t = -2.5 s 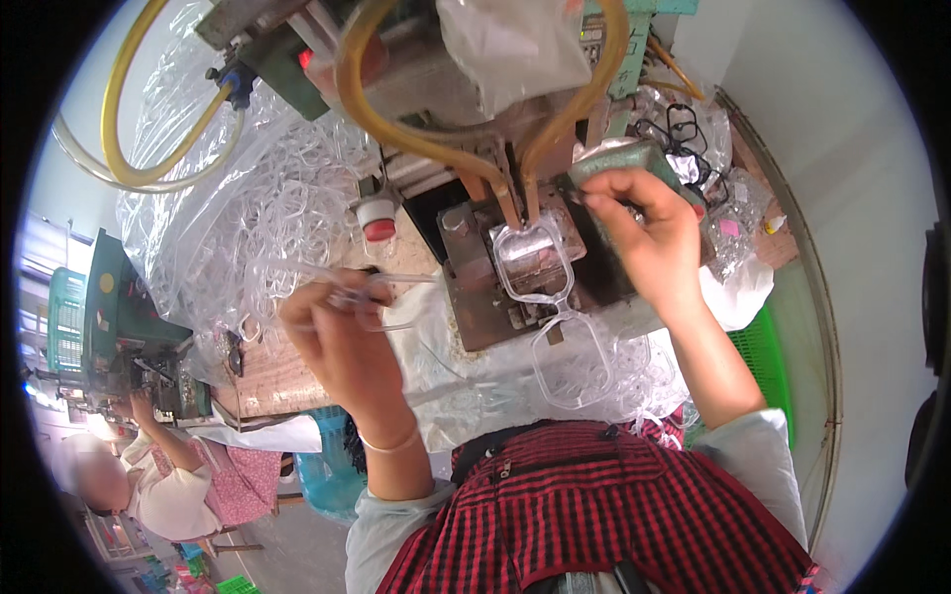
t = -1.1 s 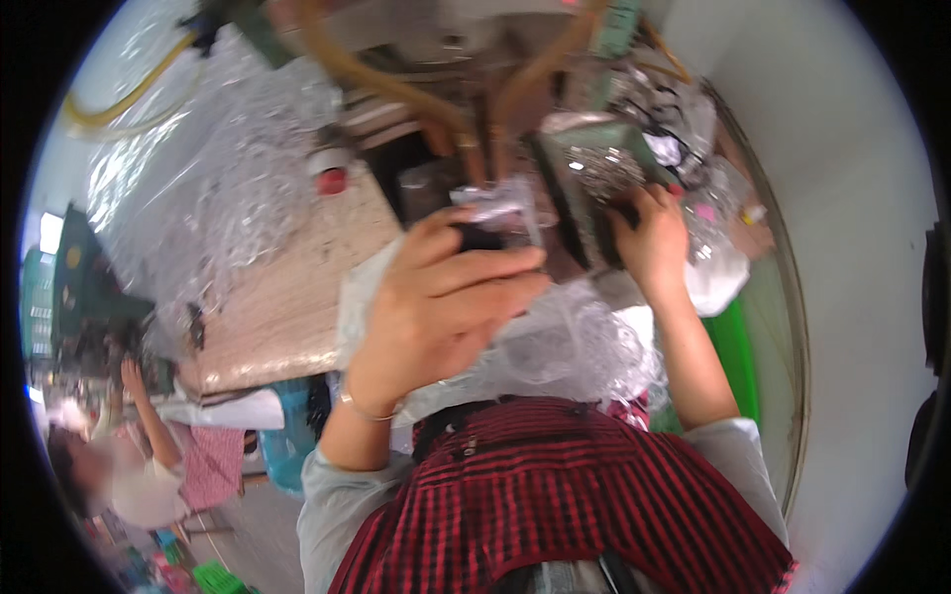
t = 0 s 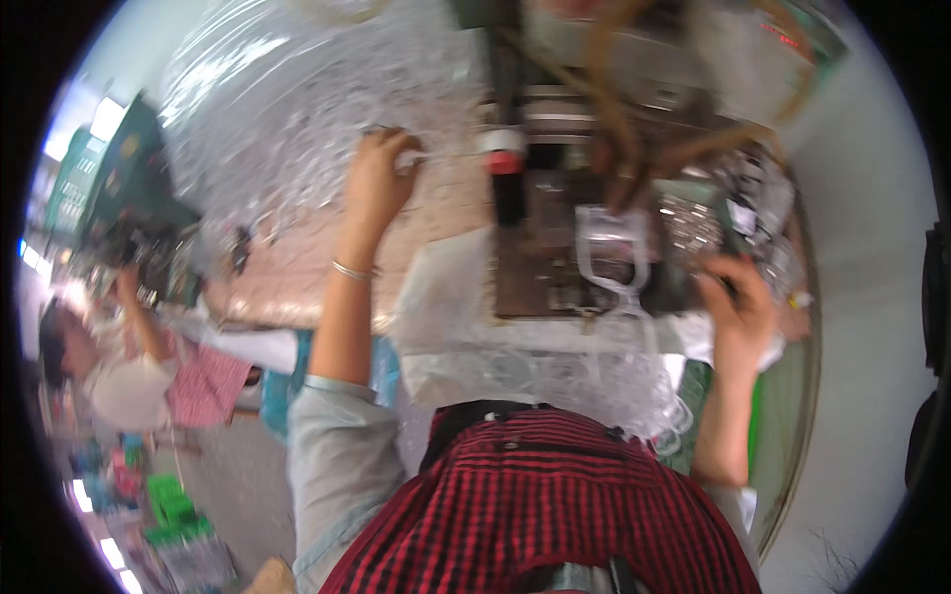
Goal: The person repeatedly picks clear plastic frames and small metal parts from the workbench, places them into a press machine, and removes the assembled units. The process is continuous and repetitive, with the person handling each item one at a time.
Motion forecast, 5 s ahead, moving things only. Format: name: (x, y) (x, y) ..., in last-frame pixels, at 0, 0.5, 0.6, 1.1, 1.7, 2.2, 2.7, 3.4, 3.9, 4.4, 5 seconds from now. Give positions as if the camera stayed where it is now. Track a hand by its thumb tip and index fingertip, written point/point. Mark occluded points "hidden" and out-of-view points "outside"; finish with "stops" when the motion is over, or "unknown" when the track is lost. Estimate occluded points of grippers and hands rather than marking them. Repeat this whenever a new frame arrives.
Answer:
clear plastic eyeglass frame: (404, 156) (356, 178) (349, 187) (486, 183) (616, 301) (609, 311) (623, 301) (623, 301) (623, 301) hidden hidden
clear plastic eyeglass frame: hidden hidden hidden hidden hidden hidden hidden hidden (459, 154) (613, 304) (612, 303)
left hand: (415, 165)/(418, 149) (367, 183)/(371, 187) (347, 198)/(359, 203) (494, 113)/(455, 107) (649, 378)/(651, 372) (617, 423)/(644, 402) (746, 478)/(771, 425) (445, 182)/(418, 158) (418, 150)/(441, 114) (592, 323)/(621, 312) (571, 347)/(604, 331)
right hand: (700, 284)/(706, 264) (608, 211)/(628, 164) (615, 210)/(632, 166) (611, 210)/(630, 163) (725, 226)/(722, 211) (685, 271)/(693, 262) (708, 251)/(705, 244) (634, 214)/(640, 193) (620, 209)/(640, 170) (696, 265)/(695, 249) (689, 270)/(697, 263)

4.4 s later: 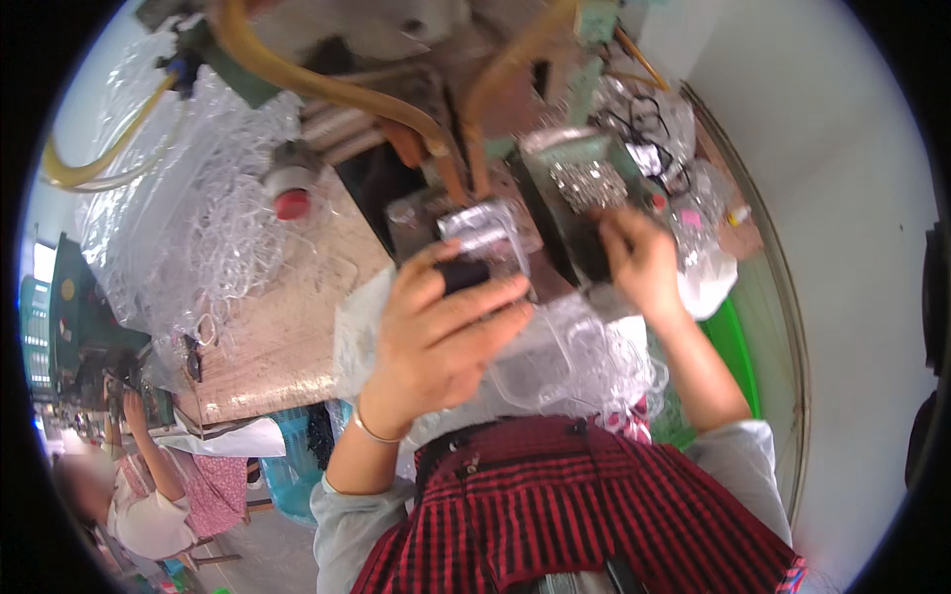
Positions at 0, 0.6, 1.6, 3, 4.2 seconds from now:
clear plastic eyeglass frame: hidden hidden (344, 278) (514, 298) (513, 304)
left hand: (498, 331)/(520, 312) (488, 360)/(508, 338) (352, 285)/(346, 271) (492, 323)/(526, 313) (347, 242)/(327, 249)
right hand: (607, 227)/(601, 211) (605, 233)/(610, 223) (493, 211)/(505, 160) (615, 224)/(619, 212) (564, 230)/(565, 204)

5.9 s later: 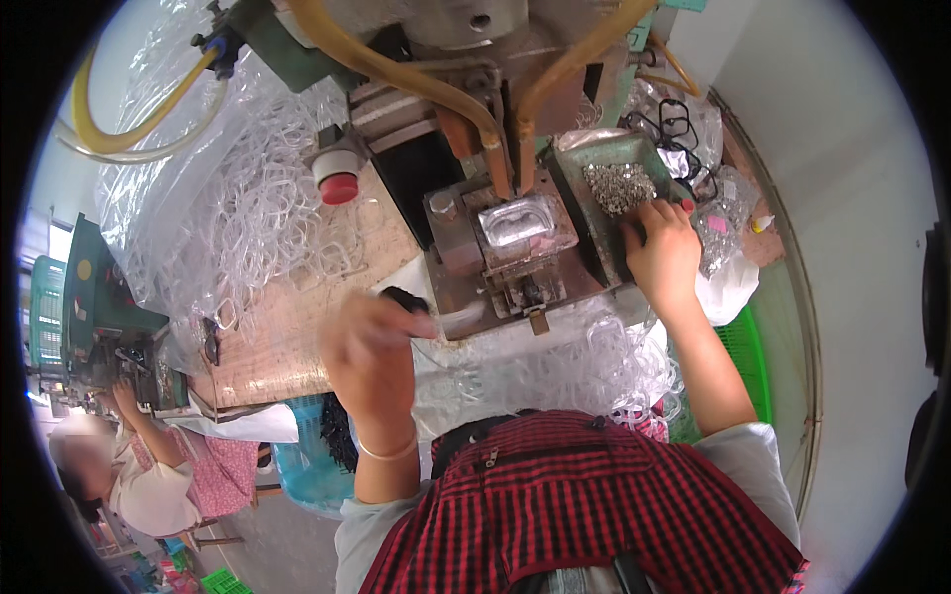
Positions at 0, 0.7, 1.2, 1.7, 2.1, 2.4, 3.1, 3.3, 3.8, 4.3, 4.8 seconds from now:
clear plastic eyeglass frame: (409, 319) (543, 298) (546, 300) (546, 300) (546, 300) (537, 294) hidden hidden hidden hidden hidden
clear plastic eyeglass frame: hidden hidden hidden (330, 228) (336, 256) (386, 254) (554, 298) stops
left hand: (360, 321)/(386, 315) (526, 322)/(547, 304) (298, 261)/(294, 275) (335, 220)/(339, 213) (296, 272)/(300, 251) (356, 272)/(369, 254) (538, 334)/(561, 330) (534, 321)/(556, 308) (529, 331)/(549, 312) (324, 253)/(318, 237) (327, 223)/(338, 230)
right hand: (632, 225)/(638, 216) (660, 199)/(659, 191) (633, 198)/(632, 189) (571, 211)/(584, 156) (525, 205)/(546, 141) (538, 243)/(556, 171) (623, 219)/(619, 205) (660, 190)/(654, 176) (627, 230)/(631, 220) (644, 194)/(641, 181) (598, 224)/(599, 202)

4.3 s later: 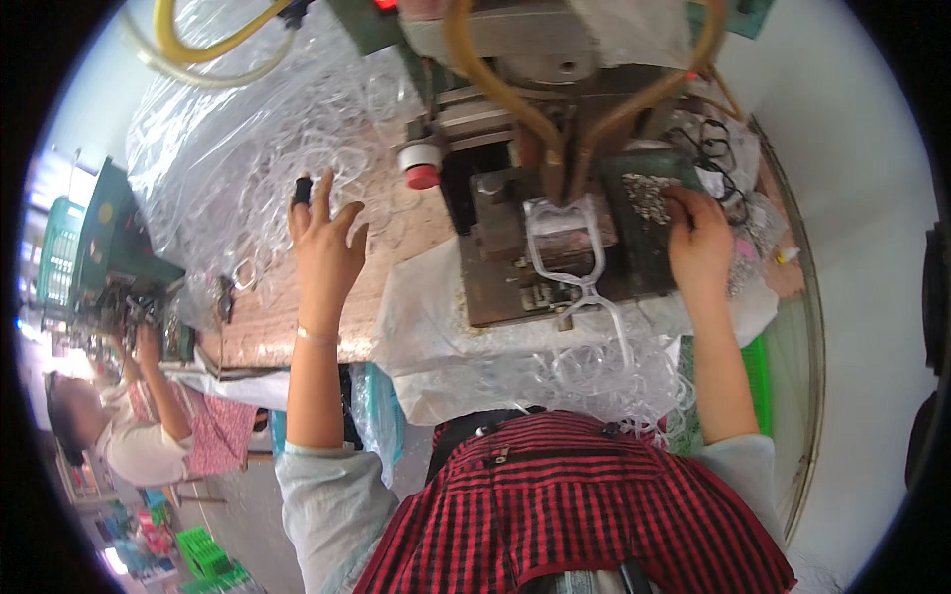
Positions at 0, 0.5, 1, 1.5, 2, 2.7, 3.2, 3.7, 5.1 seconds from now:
clear plastic eyeglass frame: hidden (355, 185) (351, 228) (588, 306) (563, 297) (573, 298) (584, 289) (584, 289) hidden
clear plastic eyeglass frame: hidden hidden hidden hidden hidden hidden hidden (358, 214) (550, 316)
left hand: (355, 226)/(351, 210) (364, 196)/(373, 205) (303, 244)/(354, 214) (560, 319)/(569, 285) (510, 302)/(518, 326) (554, 347)/(544, 315) (375, 238)/(400, 217) (363, 212)/(353, 222) (544, 312)/(554, 289)
right hand: (679, 208)/(677, 195) (636, 229)/(639, 208) (566, 199)/(589, 145) (647, 246)/(648, 220) (658, 254)/(656, 237) (668, 245)/(675, 236) (662, 216)/(659, 207) (650, 221)/(646, 196) (637, 223)/(646, 175)

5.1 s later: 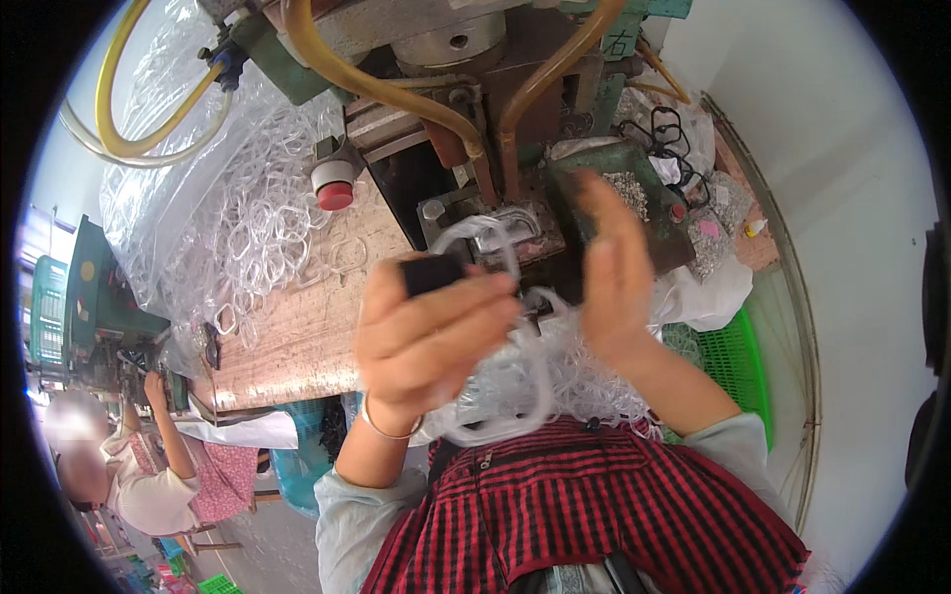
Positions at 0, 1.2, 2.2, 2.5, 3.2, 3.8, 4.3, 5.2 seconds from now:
clear plastic eyeglass frame: (502, 327) (541, 297) (541, 297) (536, 301) hidden hidden hidden hidden
clear plastic eyeglass frame: hidden (333, 254) (356, 211) (493, 320) (528, 291) (538, 299) (538, 299) hidden
left hand: (499, 322)/(503, 300) (327, 244)/(323, 245) (306, 258)/(309, 222) (475, 319)/(481, 305) (521, 336)/(552, 319) (361, 296)/(381, 296) (362, 208)/(356, 207) (540, 327)/(555, 312)
right hand: (587, 222)/(592, 173) (623, 215)/(622, 206) (510, 209)/(530, 149) (568, 245)/(567, 187) (627, 239)/(633, 227) (678, 236)/(676, 222) (537, 203)/(554, 145) (616, 212)/(608, 199)

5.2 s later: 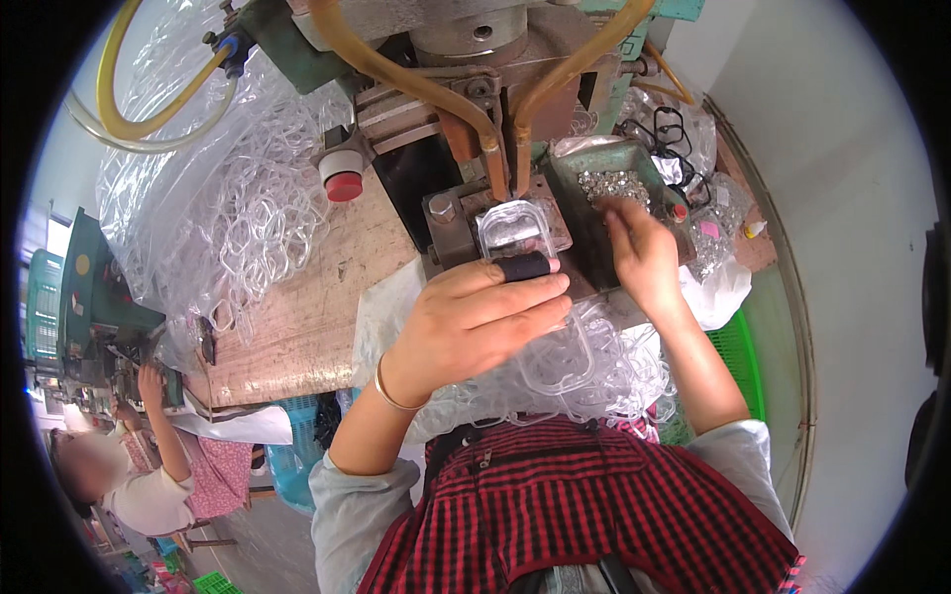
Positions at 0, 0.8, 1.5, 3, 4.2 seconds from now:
tangled clear plastic eyeglass frames: hidden hidden (322, 211) (353, 363) (343, 277)
left hand: (542, 324)/(558, 309) (489, 306)/(478, 283) (363, 217)/(340, 209) (316, 306)/(326, 244) (183, 294)/(182, 282)
right hand: (616, 212)/(608, 199) (644, 224)/(651, 213) (652, 224)/(650, 215) (518, 212)/(530, 159) (363, 317)/(366, 287)

